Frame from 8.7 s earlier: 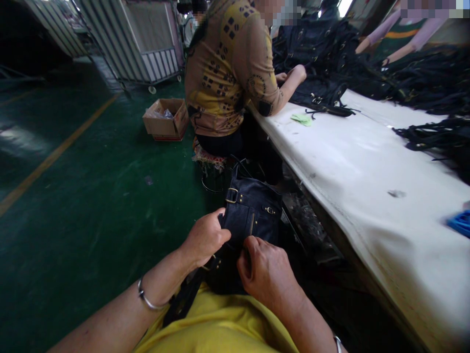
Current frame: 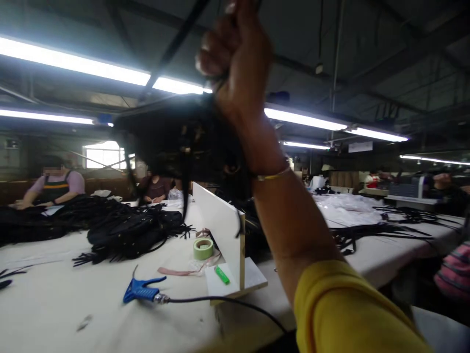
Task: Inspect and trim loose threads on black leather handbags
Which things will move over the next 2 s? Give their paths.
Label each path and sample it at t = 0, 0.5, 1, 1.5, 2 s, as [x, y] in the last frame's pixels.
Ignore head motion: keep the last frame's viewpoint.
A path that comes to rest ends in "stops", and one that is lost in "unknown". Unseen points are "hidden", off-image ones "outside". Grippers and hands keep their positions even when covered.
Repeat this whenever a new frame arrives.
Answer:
black leather handbag with gold buckles: [187, 142] outside hidden hidden hidden

